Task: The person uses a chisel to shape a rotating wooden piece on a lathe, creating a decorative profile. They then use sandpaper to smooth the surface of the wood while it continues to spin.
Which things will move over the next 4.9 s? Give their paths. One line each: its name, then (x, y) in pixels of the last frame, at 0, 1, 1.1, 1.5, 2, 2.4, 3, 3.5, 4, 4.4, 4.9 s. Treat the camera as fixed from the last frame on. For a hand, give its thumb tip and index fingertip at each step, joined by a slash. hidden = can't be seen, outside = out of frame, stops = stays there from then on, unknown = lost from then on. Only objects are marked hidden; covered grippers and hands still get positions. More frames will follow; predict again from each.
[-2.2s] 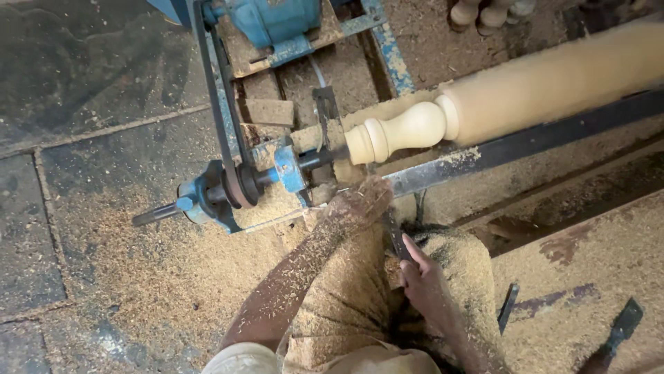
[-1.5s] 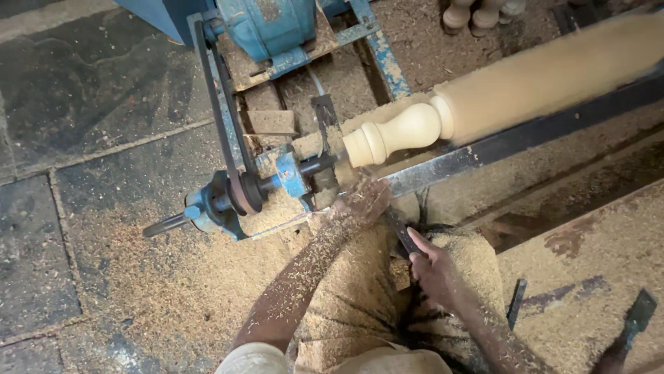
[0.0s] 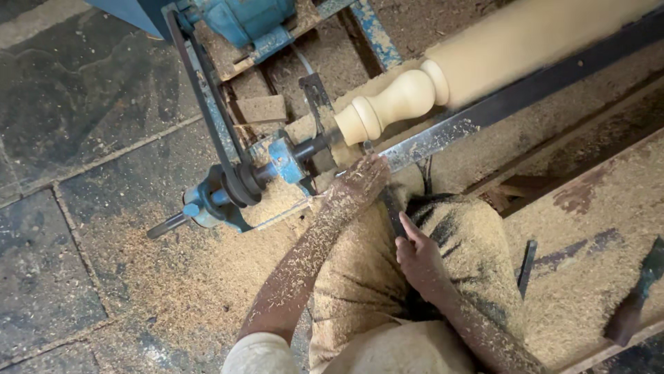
narrow dark steel chisel with pointed tang: (392, 208) (389, 205) (390, 204) (389, 203) (388, 198) (391, 197) (384, 210) (392, 202) (385, 209) (376, 212) (379, 211)
left hand: (371, 185)/(387, 169) (347, 173)/(364, 161) (343, 170)/(364, 159) (347, 169)/(366, 161) (356, 169)/(371, 159) (360, 174)/(370, 161) (373, 188)/(372, 167) (375, 187)/(374, 167) (381, 184)/(378, 165) stops
right hand: (400, 243)/(401, 217) (403, 238)/(400, 210) (406, 237)/(403, 210) (399, 227)/(399, 201) (404, 228)/(399, 202) (407, 221)/(399, 195) (394, 236)/(391, 212) (408, 229)/(401, 203) (394, 234)/(394, 212) (379, 241)/(383, 219) (386, 239)/(388, 214)

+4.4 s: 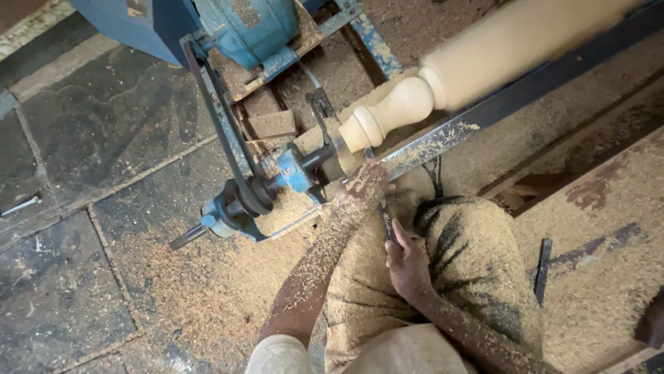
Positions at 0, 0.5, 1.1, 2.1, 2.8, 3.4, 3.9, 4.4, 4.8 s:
narrow dark steel chisel with pointed tang: (386, 216) (389, 214) (397, 214) (393, 212) (389, 214) (395, 205) (388, 209) (382, 211) (380, 212)
right hand: (389, 246)/(393, 223) (396, 244)/(399, 218) (411, 238)/(407, 209) (408, 237)/(405, 212) (397, 244)/(397, 218) (411, 228)/(405, 201) (394, 239)/(395, 214) (386, 241)/(390, 215) (384, 245)/(390, 221)

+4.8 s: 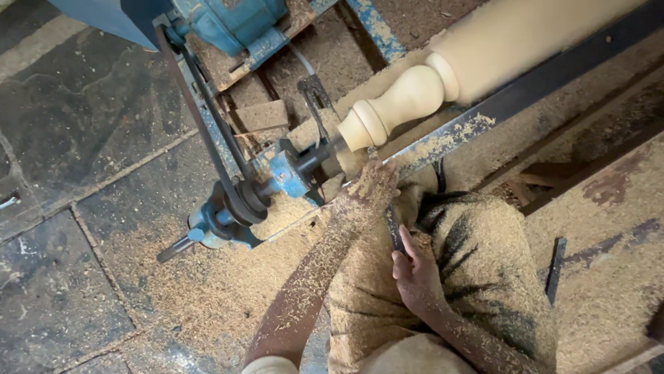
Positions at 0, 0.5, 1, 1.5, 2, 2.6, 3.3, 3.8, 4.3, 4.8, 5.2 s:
narrow dark steel chisel with pointed tang: (391, 220) (386, 219) (388, 215) (386, 213) (383, 218) (385, 221) (383, 223) (393, 224) (437, 222) (626, 280) (567, 250)
left hand: (397, 194)/(393, 171) (398, 193)/(394, 169) (398, 193)/(395, 170) (397, 194)/(396, 170) (398, 190)/(396, 166) (398, 188)/(394, 163) (397, 188)/(393, 164) (398, 187)/(392, 162) (386, 192)/(376, 168) (338, 201)/(305, 178) (443, 189)/(426, 154)
right hand: (396, 256)/(402, 229) (395, 255)/(402, 226) (397, 250)/(402, 222) (399, 244)/(403, 218) (405, 239)/(405, 213) (414, 237)/(411, 210) (400, 243)/(401, 215) (412, 239)/(409, 210) (452, 221)/(448, 206) (600, 296)/(620, 280) (533, 276)/(535, 254)

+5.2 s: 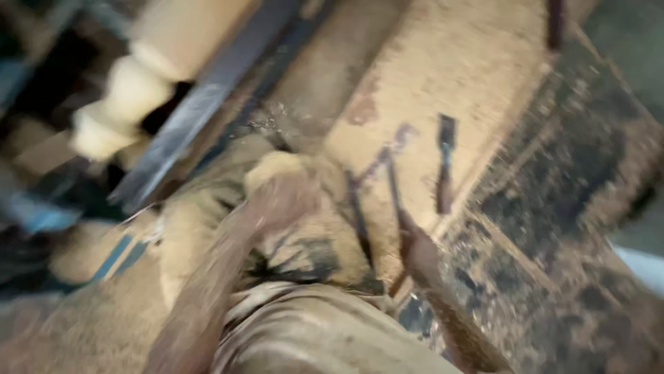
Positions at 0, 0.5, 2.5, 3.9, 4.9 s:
narrow dark steel chisel with pointed tang: (394, 192) (426, 219) stops
wide flat chisel with wooden handle: (445, 166) (478, 219) (447, 207) (305, 164) (287, 170)
left hand: (298, 165)/(284, 143) (278, 168)/(275, 162) (263, 199)/(264, 183) (291, 165)/(286, 145) (282, 152)/(278, 140)
right hand: (405, 234)/(404, 216) (454, 239)/(455, 242) (439, 249)/(440, 237) (311, 200)/(326, 179) (281, 205)/(287, 194)

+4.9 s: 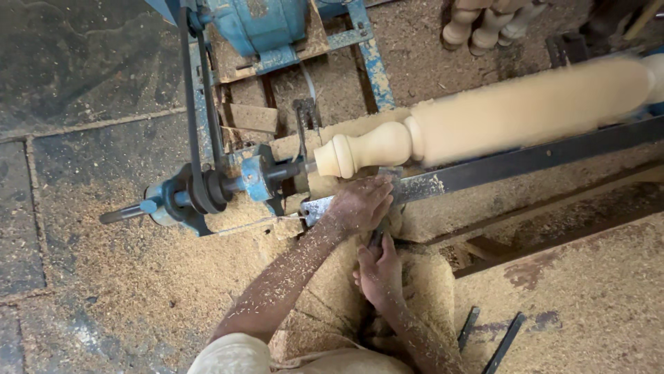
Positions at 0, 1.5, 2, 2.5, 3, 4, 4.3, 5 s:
wide flat chisel with wooden handle: (382, 216) (420, 225) (422, 227) (535, 197) (616, 343) stops
narrow flat steel chisel: (468, 327) (468, 327) (468, 327) (468, 327) (455, 244) (441, 246) (435, 239) (430, 231)
left hand: (388, 198)/(389, 184) (372, 227)/(382, 203) (371, 225)/(382, 203) (255, 201)/(251, 197) (268, 216)/(275, 206) (402, 231)/(426, 217) (400, 226)/(418, 208) (399, 223)/(413, 200)
right hand: (360, 247)/(368, 235) (416, 249)/(407, 251) (423, 258)/(414, 251) (495, 228)/(501, 214) (425, 260)/(423, 254) (444, 273)/(443, 279) (438, 272)/(443, 254) (444, 261)/(438, 237)

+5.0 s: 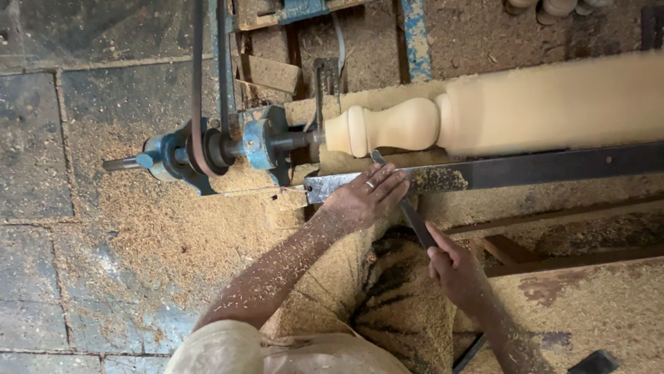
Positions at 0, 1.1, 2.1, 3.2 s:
narrow flat steel chisel: (413, 218) (410, 216) (403, 218) (486, 305)
left hand: (388, 204)/(405, 181) (383, 203)/(398, 178) (379, 199)/(397, 174) (358, 187)/(374, 170)
right hand: (430, 250)/(429, 224) (427, 250)/(427, 218) (412, 248)/(415, 219) (469, 333)/(480, 314)

